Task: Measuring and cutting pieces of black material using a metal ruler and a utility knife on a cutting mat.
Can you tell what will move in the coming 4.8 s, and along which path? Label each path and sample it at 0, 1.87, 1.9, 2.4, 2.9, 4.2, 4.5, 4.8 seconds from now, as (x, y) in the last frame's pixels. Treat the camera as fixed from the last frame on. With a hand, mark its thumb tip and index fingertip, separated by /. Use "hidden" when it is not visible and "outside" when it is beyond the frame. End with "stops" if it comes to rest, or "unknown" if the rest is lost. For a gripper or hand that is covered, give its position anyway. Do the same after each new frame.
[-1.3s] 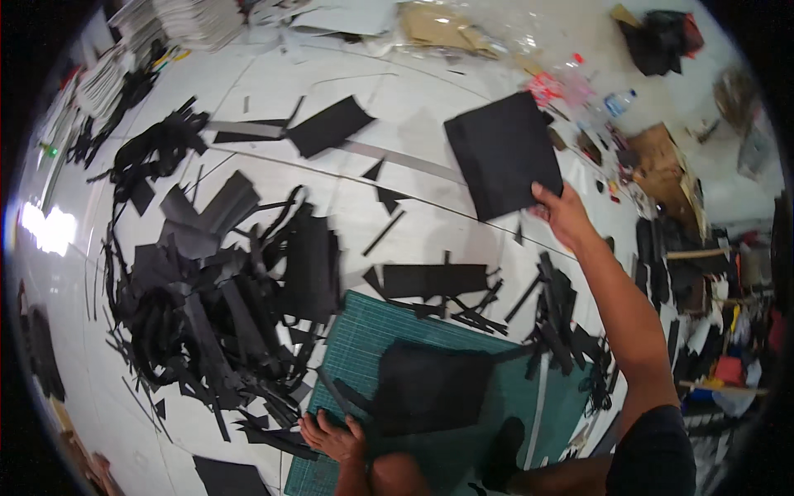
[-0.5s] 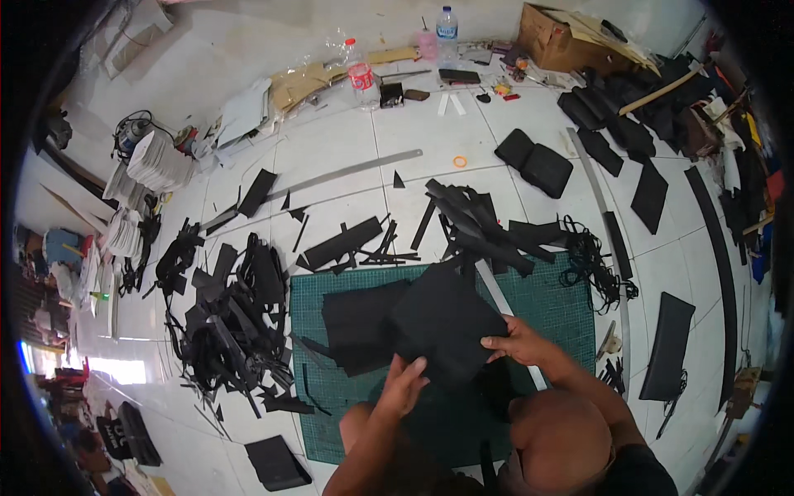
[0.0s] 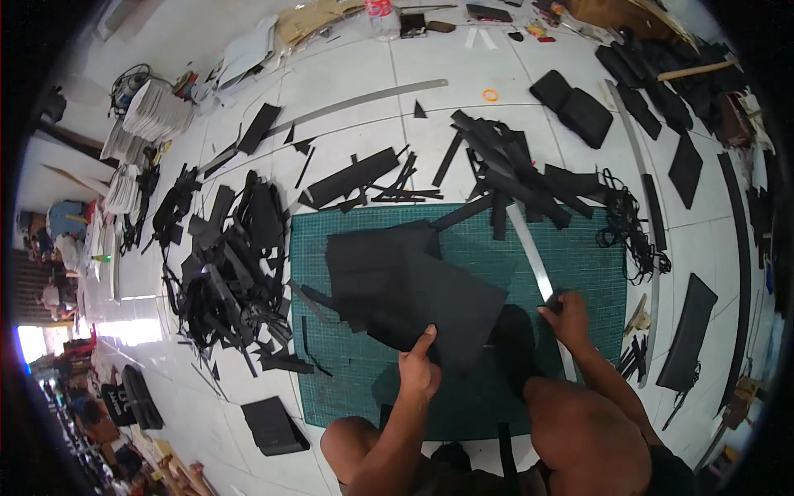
stack of black material sheets: (437, 310) (453, 309) (454, 309) (456, 310) (455, 311) (447, 313) stops
metal ruler: (543, 285) (526, 323) stops
left hand: (434, 327)/(421, 312) (450, 323)/(446, 306) (449, 322)/(446, 306) (452, 323)/(448, 307) (452, 325)/(447, 307) (443, 327)/(442, 310) stops
right hand: (546, 307)/(560, 294) (542, 335)/(539, 320) (542, 335)/(538, 320) (543, 337)/(541, 321) (541, 338)/(539, 321) stops

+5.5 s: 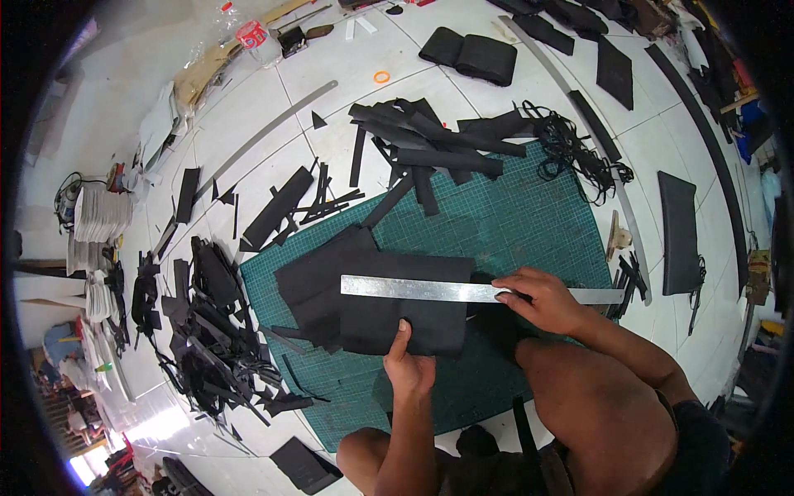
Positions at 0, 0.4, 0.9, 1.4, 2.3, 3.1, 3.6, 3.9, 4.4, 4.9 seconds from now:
stack of black material sheets: (406, 306) (403, 307) (403, 308) (403, 309) (399, 319) (436, 311) (464, 392) (496, 388) (517, 382) (514, 333)
metal ruler: (483, 294) (481, 295) (480, 295) (479, 295) (479, 302) (534, 213) (544, 278) (561, 273) (566, 285) (566, 285)
left hand: (404, 323)/(401, 305) (402, 324)/(400, 308) (403, 325)/(400, 307) (401, 327)/(397, 310) (395, 336)/(400, 317) (438, 337)/(425, 310) (468, 421)/(443, 402) (497, 411)/(479, 396) (511, 380)/(493, 362) (499, 354)/(485, 344)
right hand: (505, 299)/(496, 283) (503, 300)/(494, 285) (503, 300)/(494, 285) (503, 300)/(493, 285) (505, 309)/(496, 291) (584, 244)/(579, 221) (549, 282)/(547, 269) (569, 275)/(571, 258) (538, 365)/(517, 349) (540, 322)/(533, 319)

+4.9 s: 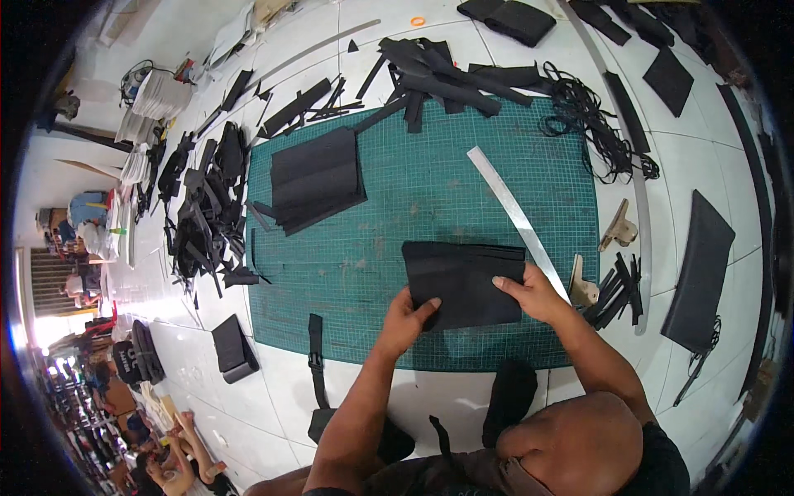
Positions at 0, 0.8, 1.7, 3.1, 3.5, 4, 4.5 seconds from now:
stack of black material sheets: (464, 284) (461, 285) (462, 279) (465, 259) stops
metal ruler: (532, 243) (532, 243) (532, 243) (532, 243) (532, 243) (536, 239) (537, 196)
left hand: (438, 299)/(433, 287) (426, 288)/(424, 277) (425, 281)/(424, 271) (425, 240)/(430, 227) (453, 264)/(447, 243) (472, 286)/(460, 258) (468, 288)/(453, 255)
right hand: (495, 281)/(492, 278) (478, 306)/(488, 274) (483, 290)/(493, 267) (461, 355)/(462, 330) (468, 320)/(468, 294) (564, 323)/(577, 303) (614, 276)/(611, 263)

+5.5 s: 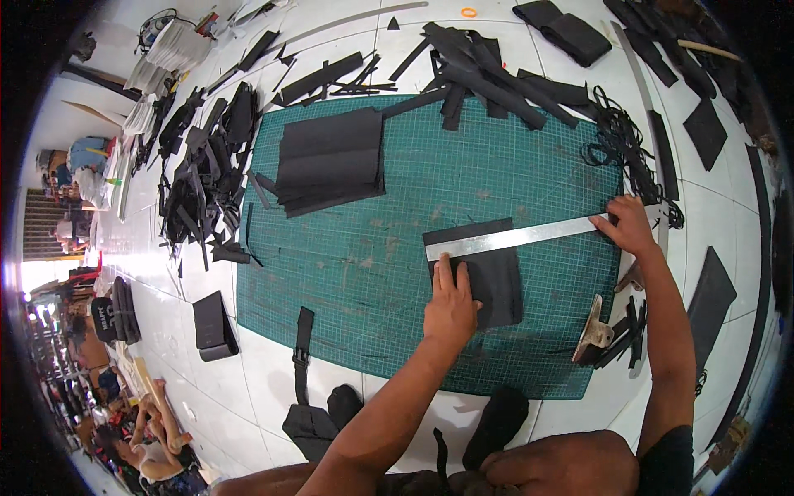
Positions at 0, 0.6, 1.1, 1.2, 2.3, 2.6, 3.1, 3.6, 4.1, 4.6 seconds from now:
thin brass marking awl: hidden hidden hidden hidden hidden (620, 418) (591, 346) (515, 221) (505, 232) (496, 235)
left hand: (477, 302)/(460, 262) (478, 304)/(459, 259) (478, 305)/(460, 255) (474, 304)/(458, 255) (468, 301)/(454, 250) (456, 295)/(449, 243) (474, 301)/(456, 251) (480, 304)/(460, 255) (481, 305)/(463, 259) (481, 307)/(464, 261)
right hand: (594, 222)/(612, 220) (594, 221)/(612, 216) (630, 220)/(637, 214) (649, 236)/(653, 233) (683, 319)/(683, 320) (668, 415)/(668, 413) (624, 389)/(628, 386) (516, 220)/(517, 214) (497, 238)/(498, 233) (488, 244)/(490, 240)

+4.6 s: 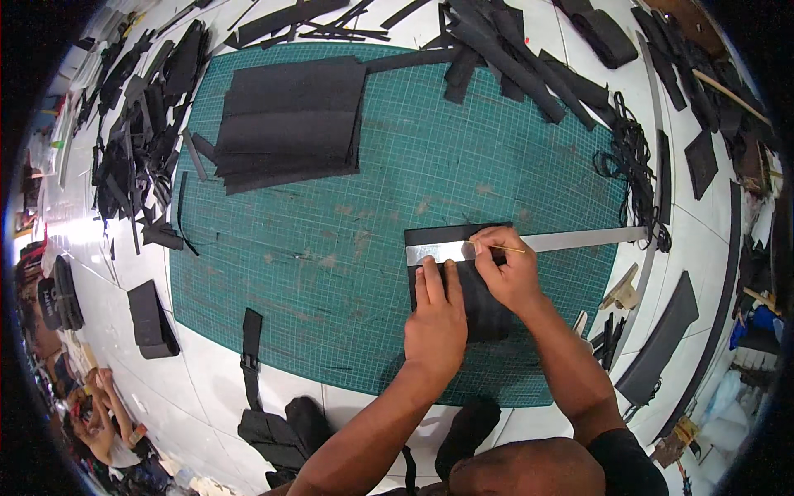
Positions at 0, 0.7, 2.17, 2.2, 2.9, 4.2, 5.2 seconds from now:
metal ruler: (541, 242) (541, 242) (538, 312) (537, 312) (533, 314) (542, 317) (542, 317)
thin brass marking awl: (498, 246) (483, 249) (550, 316) (549, 316) (543, 313) (494, 313) (483, 314)
left hand: (459, 314)/(446, 262) (457, 316)/(445, 263) (419, 310)/(442, 265) (417, 312)/(442, 265) (412, 314)/(443, 263) (410, 305)/(440, 261) (414, 305)/(442, 261)
right hand: (478, 247)/(481, 242) (473, 252)/(476, 242) (551, 314)/(552, 307) (547, 315)/(547, 308) (542, 314)/(541, 308) (484, 325)/(481, 315) (479, 326)/(477, 319)

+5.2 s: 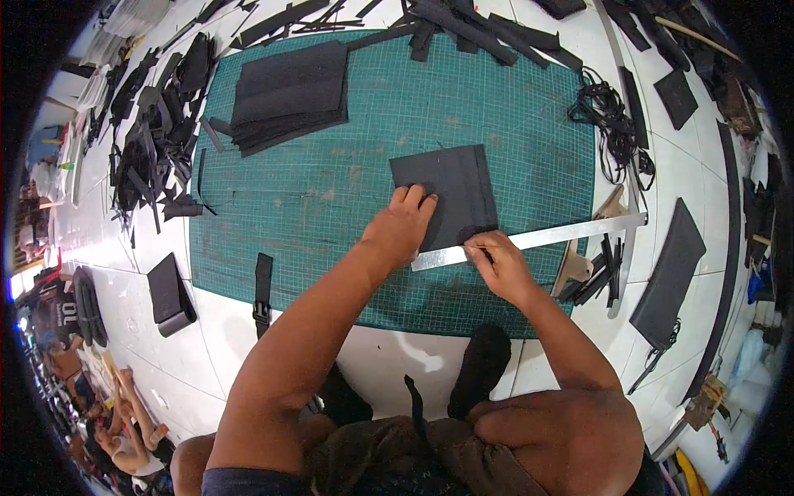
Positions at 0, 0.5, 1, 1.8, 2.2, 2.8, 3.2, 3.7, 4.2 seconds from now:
metal ruler: (533, 239) (533, 239) (538, 235) (490, 219) (441, 204) (420, 209) (419, 210) (418, 202) (428, 202)
thin brass marking awl: (479, 247) (504, 245) (568, 221) (511, 238) (479, 248) (566, 339) (561, 344) (561, 344) hidden
red utility knife: hidden hidden hidden hidden hidden hidden (559, 413) (603, 390) (669, 343)
left hand: (410, 239)/(430, 194) (416, 246)/(434, 197) (427, 231)/(432, 189) (433, 225)/(431, 179) (428, 234)/(426, 191) (397, 230)/(416, 176) (400, 214)/(414, 156) (408, 225)/(407, 153) (421, 233)/(421, 159)
right hand: (474, 250)/(471, 245) (489, 246)/(482, 239) (569, 237)/(573, 218) (506, 235)/(505, 229) (482, 255)/(483, 245) (576, 349)/(587, 338) (588, 351)/(594, 347) (507, 428)/(516, 430) (636, 341)/(646, 321)

